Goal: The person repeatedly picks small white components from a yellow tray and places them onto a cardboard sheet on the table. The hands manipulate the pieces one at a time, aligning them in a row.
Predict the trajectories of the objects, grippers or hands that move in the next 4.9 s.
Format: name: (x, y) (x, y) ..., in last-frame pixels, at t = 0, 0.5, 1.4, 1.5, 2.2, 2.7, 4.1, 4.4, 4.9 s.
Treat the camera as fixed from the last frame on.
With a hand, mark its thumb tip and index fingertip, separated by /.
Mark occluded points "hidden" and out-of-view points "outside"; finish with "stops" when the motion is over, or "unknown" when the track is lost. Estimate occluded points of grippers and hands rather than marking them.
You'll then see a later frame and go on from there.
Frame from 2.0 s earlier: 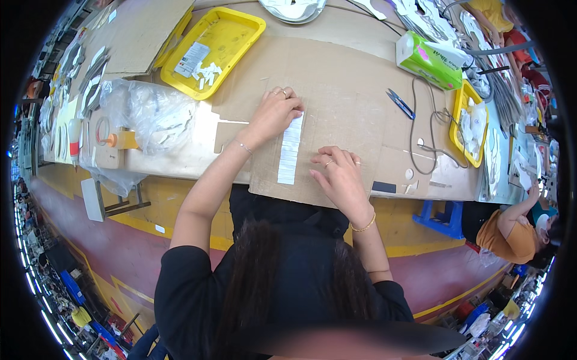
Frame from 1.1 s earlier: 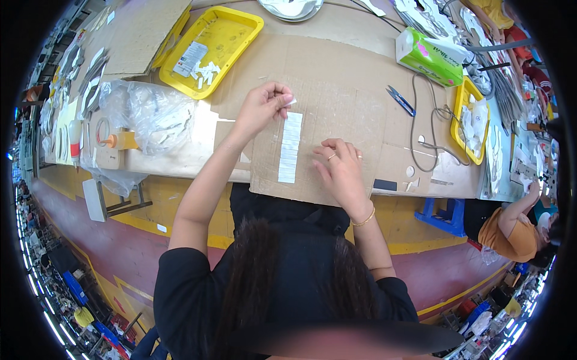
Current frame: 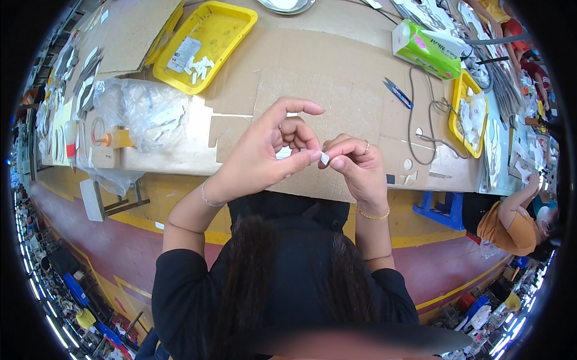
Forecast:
small white strip piece: (324, 157) (325, 176) (319, 187) (320, 187) (320, 161) hidden hidden hidden hidden
small white strip piece: (289, 108) (289, 108) (289, 108) (289, 108) (289, 108) (289, 108) (289, 108) (290, 109) (281, 92)
left hand: (315, 158)/(317, 111) (307, 178)/(325, 137) (301, 190)/(328, 153) (302, 189)/(329, 152) (308, 156)/(305, 111) (188, 57)/(185, 52) (285, 109)/(282, 104) (285, 108)/(282, 106) (277, 93)/(274, 91)
right hand: (326, 167)/(325, 157) (320, 189)/(326, 176) (312, 191)/(327, 186) (313, 192)/(328, 187) (322, 189)/(330, 160) (332, 166)/(334, 157) (321, 165)/(322, 165) (321, 165)/(322, 165) (324, 159)/(322, 160)

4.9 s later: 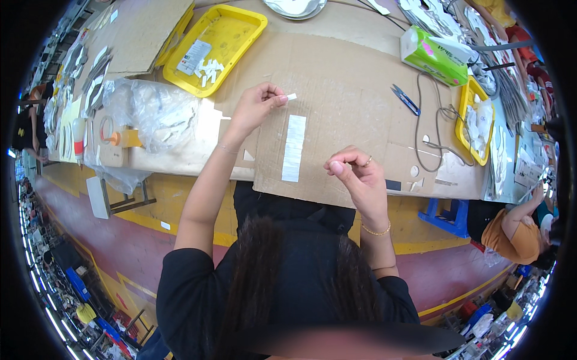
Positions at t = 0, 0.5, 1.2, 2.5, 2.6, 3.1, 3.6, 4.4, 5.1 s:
small white strip piece: (290, 97) (322, 172) (321, 190) (268, 149) (234, 94) hidden hidden hidden hidden
small white strip piece: (298, 118) (298, 118) (298, 118) (298, 118) (298, 118) (298, 118) (298, 118) (300, 108) (323, 180)
left hand: (287, 98)/(284, 96) (314, 172)/(314, 144) (310, 192)/(321, 177) (292, 142)/(296, 116) (252, 95)/(250, 82) (225, 71)/(223, 68) (301, 122)/(297, 115) (291, 110)/(287, 110) (306, 183)/(311, 160)
right hand: (331, 164)/(330, 165) (327, 181)/(324, 171) (321, 199)/(324, 188) (325, 161)/(321, 151) (329, 163)/(325, 145) (340, 159)/(336, 150) (346, 155)/(340, 152) (335, 154)/(330, 149) (322, 190)/(322, 178)

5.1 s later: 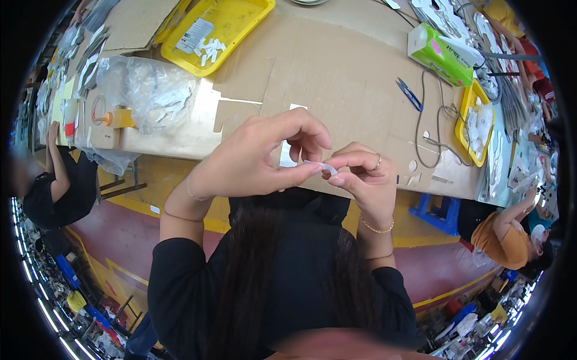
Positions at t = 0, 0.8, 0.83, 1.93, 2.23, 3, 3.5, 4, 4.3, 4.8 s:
small white strip piece: (328, 168) (327, 196) (327, 196) (285, 98) hidden hidden hidden hidden hidden hidden
small white strip piece: (298, 106) (298, 106) (298, 106) (298, 106) (298, 106) (298, 106) (298, 106) (298, 106) (300, 111) (325, 142)
left hand: (311, 170)/(319, 146) (312, 193)/(327, 177) (313, 193)/(327, 178) (265, 95)/(261, 81) (205, 40)/(203, 36) (296, 110)/(294, 104) (293, 110)/(293, 104) (294, 109)/(292, 104) (295, 109)/(291, 105) (312, 147)/(308, 122)
right hand: (326, 179)/(327, 165) (319, 204)/(332, 194) (319, 204)/(333, 195) (367, 161)/(340, 151) (359, 154)/(343, 154) (356, 153)/(348, 157) (354, 151)/(346, 155) (353, 150)/(345, 153) (352, 150)/(344, 153) (340, 153)/(333, 146)

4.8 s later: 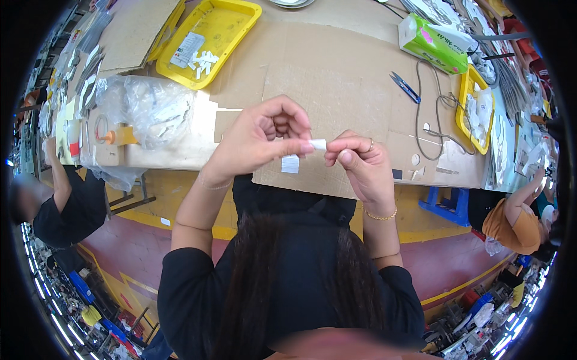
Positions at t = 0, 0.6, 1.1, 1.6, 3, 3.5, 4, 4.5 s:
small white strip piece: (316, 145) (320, 184) (321, 190) (322, 186) hidden hidden hidden hidden
small white strip piece: (295, 118) (295, 118) (295, 118) (295, 118) (295, 118) (298, 123) (287, 105) (313, 138)
left hand: (307, 150)/(301, 126) (312, 188)/(315, 177) (307, 193)/(319, 180) (306, 187)/(314, 168) (298, 122)/(297, 115) (305, 116)/(299, 113) (298, 98)/(294, 98) (325, 122)/(326, 112)
right hand: (336, 154)/(329, 147) (319, 193)/(325, 183) (320, 200)/(333, 192) (326, 189)/(334, 183) (346, 159)/(342, 153) (343, 143)/(337, 143) (345, 138)/(338, 133) (340, 123)/(332, 114)

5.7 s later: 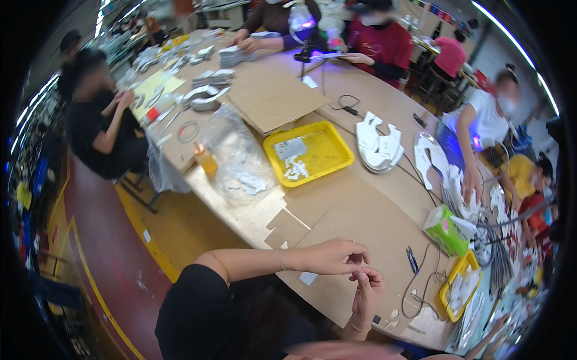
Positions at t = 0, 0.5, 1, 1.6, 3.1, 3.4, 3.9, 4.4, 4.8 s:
small white strip piece: (363, 266) (366, 267) (361, 265) (356, 268) (344, 299) (345, 292) (344, 222) hidden hidden
left hand: (358, 270)/(364, 264) (362, 271)/(368, 264) (357, 269)/(364, 261) (350, 265)/(351, 262) unknown
right hand: (361, 272)/(361, 269) (364, 273)/(364, 271) (364, 270)/(365, 269) (352, 270)/(358, 270) (333, 299)/(351, 299) (334, 301)/(352, 293) (351, 286)/(360, 279) (358, 285)/(359, 283) (354, 285)/(355, 285)

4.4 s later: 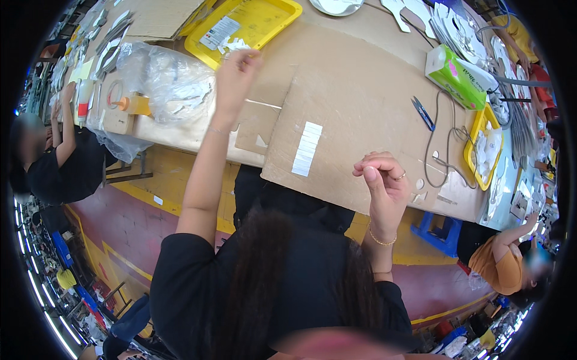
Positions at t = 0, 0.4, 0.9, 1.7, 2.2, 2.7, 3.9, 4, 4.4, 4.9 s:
small white strip piece: (314, 126) (314, 126) (316, 127) (355, 169) (351, 179) (351, 198) (352, 208) (357, 194) (345, 173) hidden
left hand: (261, 62)/(258, 58) (307, 126)/(306, 122) (306, 121)/(305, 119) (327, 165)/(325, 147) (328, 178)/(334, 165) (320, 203)/(329, 195) (318, 214)/(329, 206) (323, 205)/(326, 183) (316, 176)/(309, 147) (227, 42)/(224, 38)
right hand: (362, 170)/(363, 167) (358, 170)/(359, 169) (353, 170)/(354, 169) (352, 175)/(344, 168) (335, 191)/(343, 180) (327, 212)/(343, 204) (332, 230)/(347, 214) (334, 229)/(347, 204) (335, 202)/(345, 187) (349, 186)/(353, 181)

